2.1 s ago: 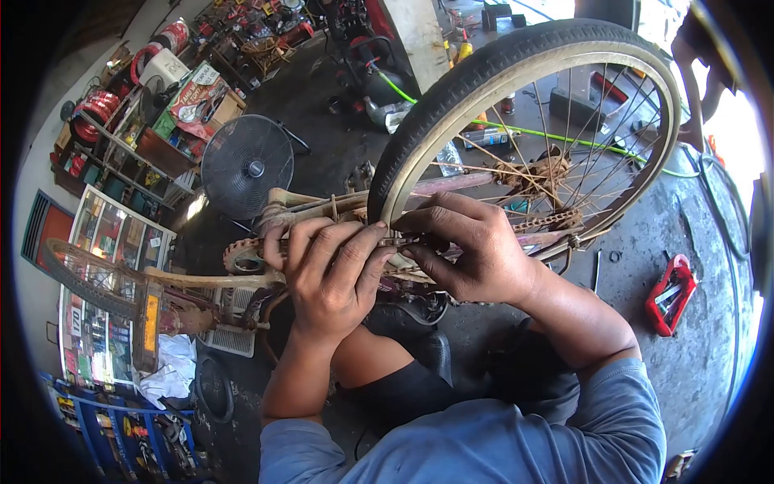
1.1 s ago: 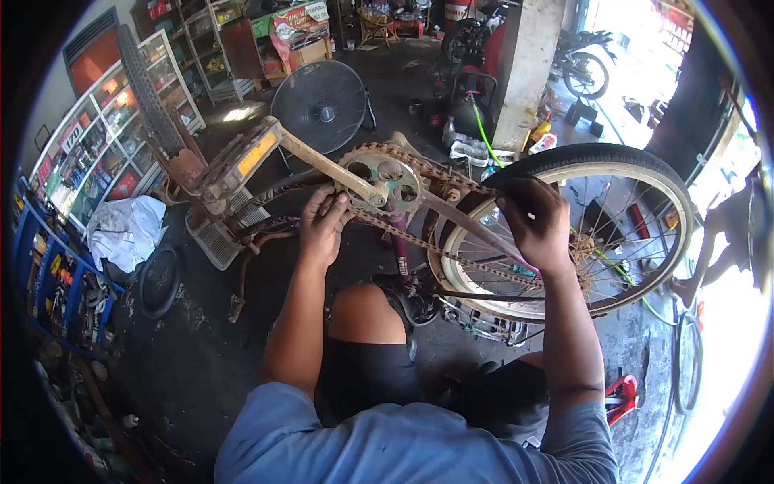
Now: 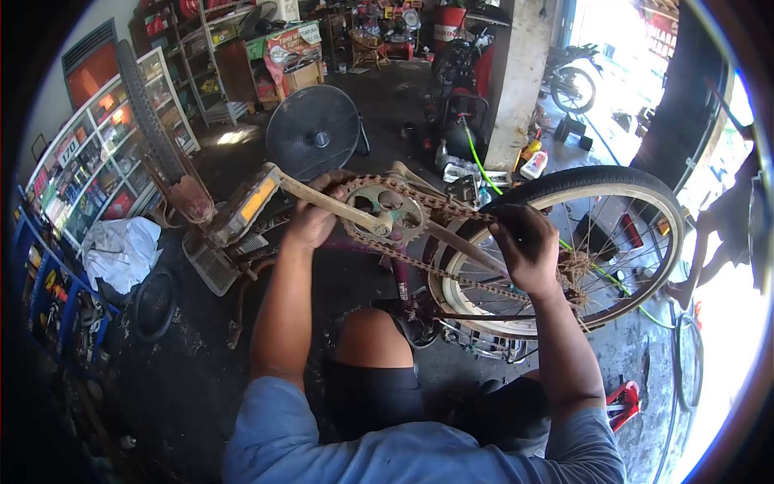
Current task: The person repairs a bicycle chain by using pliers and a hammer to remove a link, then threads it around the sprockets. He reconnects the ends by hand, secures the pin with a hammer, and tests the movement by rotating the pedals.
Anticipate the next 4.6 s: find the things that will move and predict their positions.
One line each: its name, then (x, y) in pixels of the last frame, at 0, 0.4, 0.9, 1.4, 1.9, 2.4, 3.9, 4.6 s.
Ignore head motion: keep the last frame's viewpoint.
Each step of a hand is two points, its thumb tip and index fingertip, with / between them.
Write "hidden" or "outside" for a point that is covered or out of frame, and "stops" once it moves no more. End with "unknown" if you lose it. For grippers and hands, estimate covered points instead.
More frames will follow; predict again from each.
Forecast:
rusty bicycle chain: (460, 212) (455, 210) (431, 226) (425, 234) (437, 249) (444, 280) (524, 362) (482, 367)
left hand: (338, 191)/(345, 168) (351, 184)/(355, 166) (331, 213)/(333, 201) (342, 253)/(340, 235) (227, 277)/(246, 244) (359, 318)/(353, 282) (489, 400)/(492, 395) (470, 399)/(467, 393)
right hand: (496, 225)/(498, 211) (492, 226)/(495, 215) (464, 236)/(467, 223) (453, 247)/(456, 232) (452, 242)/(455, 223) (444, 252)/(447, 236) (505, 407)/(505, 390) (497, 404)/(501, 390)

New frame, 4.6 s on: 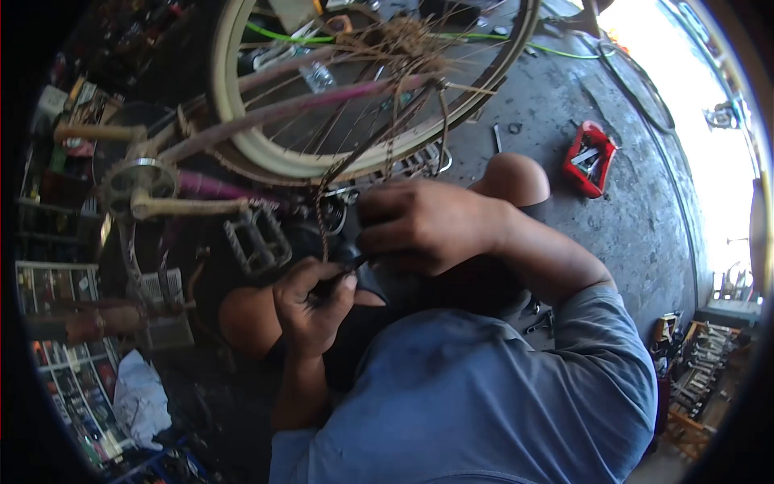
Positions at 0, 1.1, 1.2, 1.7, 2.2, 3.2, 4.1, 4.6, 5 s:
rusty bicycle chain: (324, 236) (405, 154) (430, 141) (311, 124) (493, 93) (383, 207) (388, 207) (392, 209) (394, 193)
left hand: (349, 280)/(344, 274) (358, 234)/(353, 224) (366, 221)/(361, 213) (199, 224)/(221, 171) (452, 118)/(441, 125) (376, 220)/(372, 210) (387, 227)/(380, 202) (389, 227)/(383, 205) (362, 201)/(361, 193)
right hand: (383, 265)/(369, 247) (393, 245)/(377, 227) (409, 243)/(390, 221) (412, 110)/(383, 84) (572, 41)/(574, 37) (403, 222)/(389, 203) (400, 221)/(399, 205) (407, 221)/(396, 199) (598, 179)/(599, 186)

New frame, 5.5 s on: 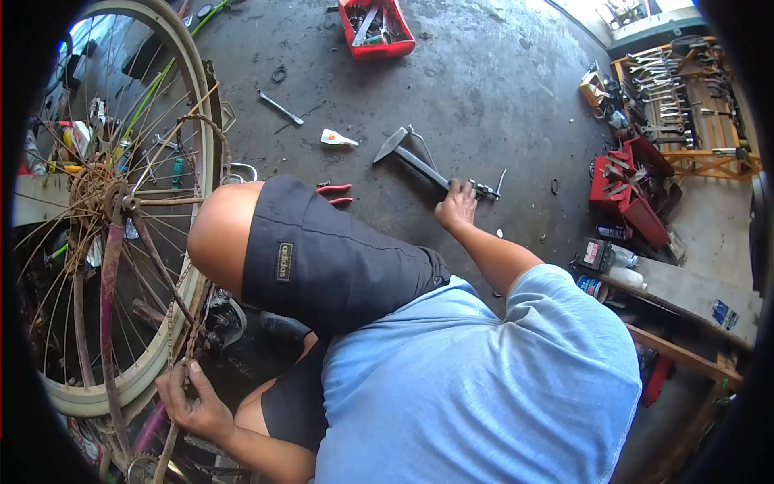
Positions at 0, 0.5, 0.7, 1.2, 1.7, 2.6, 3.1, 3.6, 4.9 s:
rusty bicycle chain: (193, 333) (189, 345) (183, 350) (201, 338) (212, 336) (198, 327) (198, 326) (197, 324) (180, 339)
red-handled pliers: (331, 194) (328, 180) (326, 170) (307, 64) (258, 339) (244, 334) (248, 331) (247, 331) (193, 279)
left hand: (187, 364)/(181, 363) (192, 366)/(183, 365) (184, 365)/(176, 365) (207, 352)/(199, 352) (219, 352)/(210, 347) (211, 348)/(200, 342) (210, 349)/(199, 344) (211, 348)/(198, 342) (182, 355)/(176, 351)
right hand: (444, 203)/(451, 182) (350, 203)/(331, 194) (352, 186)/(337, 179) (354, 221)/(319, 155) (308, 371)/(285, 359) (280, 361)/(250, 340) (287, 365)/(263, 340) (283, 360)/(260, 345) (217, 328)/(192, 294)

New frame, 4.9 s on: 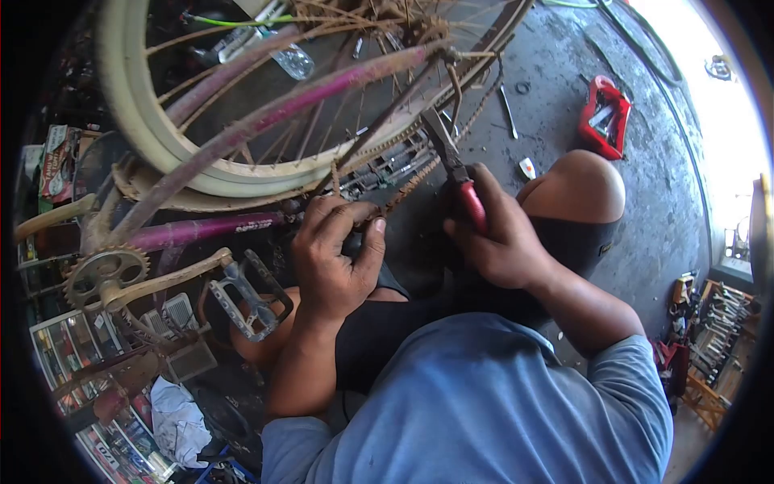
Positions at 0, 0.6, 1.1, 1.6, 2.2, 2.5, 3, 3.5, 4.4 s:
rusty bicycle chain: (393, 202) (355, 69) (366, 64) (451, 52) (461, 47) (453, 51) (462, 39) (450, 47) (461, 50)
red-handled pliers: (460, 173) (387, 43) (386, 25) (467, 23) (491, 34) (492, 38) (508, 26) (501, 48) (443, 39)
left hand: (374, 217)/(368, 207) (331, 94)/(323, 79) (343, 93)/(331, 72) (442, 78)/(434, 61) (453, 62)/(448, 44) (448, 73)/(437, 54) (452, 61)/(445, 41) (434, 65)/(435, 51) (453, 61)/(447, 53)
right hand: (447, 230)/(451, 183) (400, 67)/(405, 37) (401, 62)/(406, 27) (486, 54)/(471, 15) (484, 46)/(483, 19) (486, 50)/(482, 21) (493, 40)/(490, 11) (489, 54)/(487, 25) (462, 56)/(450, 23)

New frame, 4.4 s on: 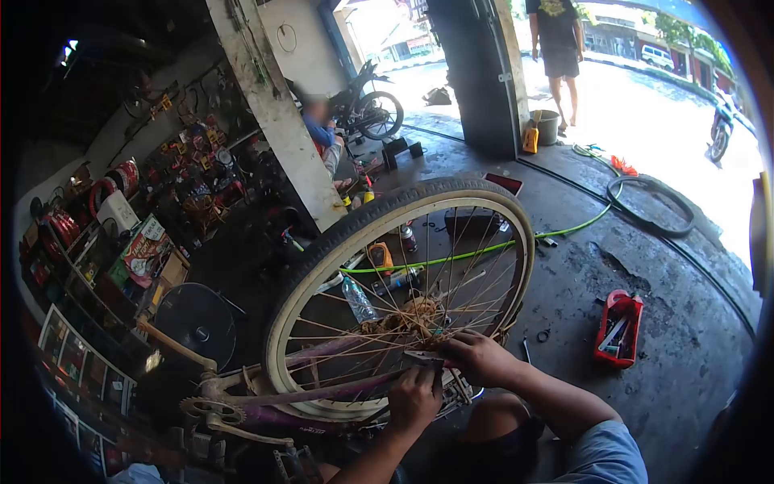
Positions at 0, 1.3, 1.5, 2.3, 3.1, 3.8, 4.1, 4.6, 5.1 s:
rusty bicycle chain: (445, 365) (434, 390) (434, 390) (429, 396) (432, 401) stops
red-handled pliers: (435, 359) (438, 380) (439, 378) (430, 387) (428, 390) stops
left hand: (439, 373)/(436, 368) (436, 390)/(436, 383) (439, 390)/(435, 386) (438, 398)/(434, 393) (435, 402)/(435, 395) stops
right hand: (446, 368)/(440, 350) (444, 391)/(436, 366) (446, 389)/(438, 366) (453, 395)/(437, 378) stops

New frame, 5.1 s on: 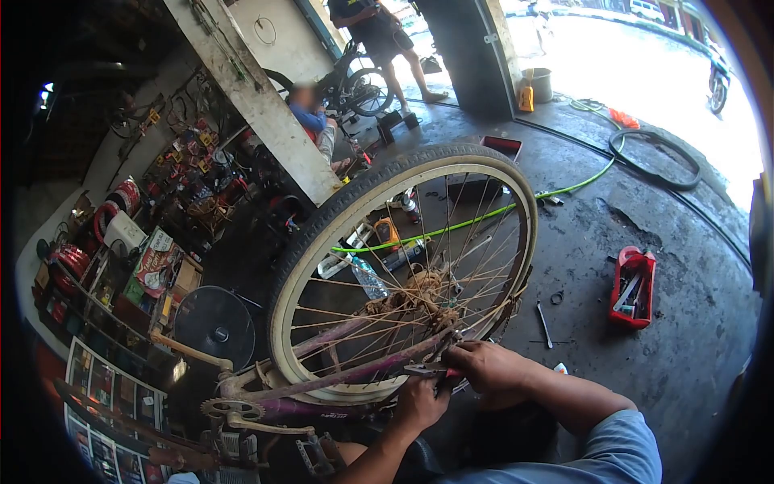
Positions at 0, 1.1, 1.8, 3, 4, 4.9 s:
rusty bicycle chain: (445, 380) (443, 381) (440, 381) (460, 337) (461, 331) (459, 331)
red-handled pliers: (438, 371) (436, 373) (436, 373) (485, 314) (491, 308) (468, 331)
left hand: (449, 382)/(448, 373) (451, 381)/(448, 372) (450, 377)/(449, 365) (440, 361)/(434, 351) (449, 347)/(444, 339) (450, 344)/(443, 334)
right hand: (464, 374)/(447, 359) (468, 375)/(445, 356) (466, 376)/(451, 357) (483, 332)/(480, 319) (482, 321)/(484, 307) (486, 352)/(472, 323)

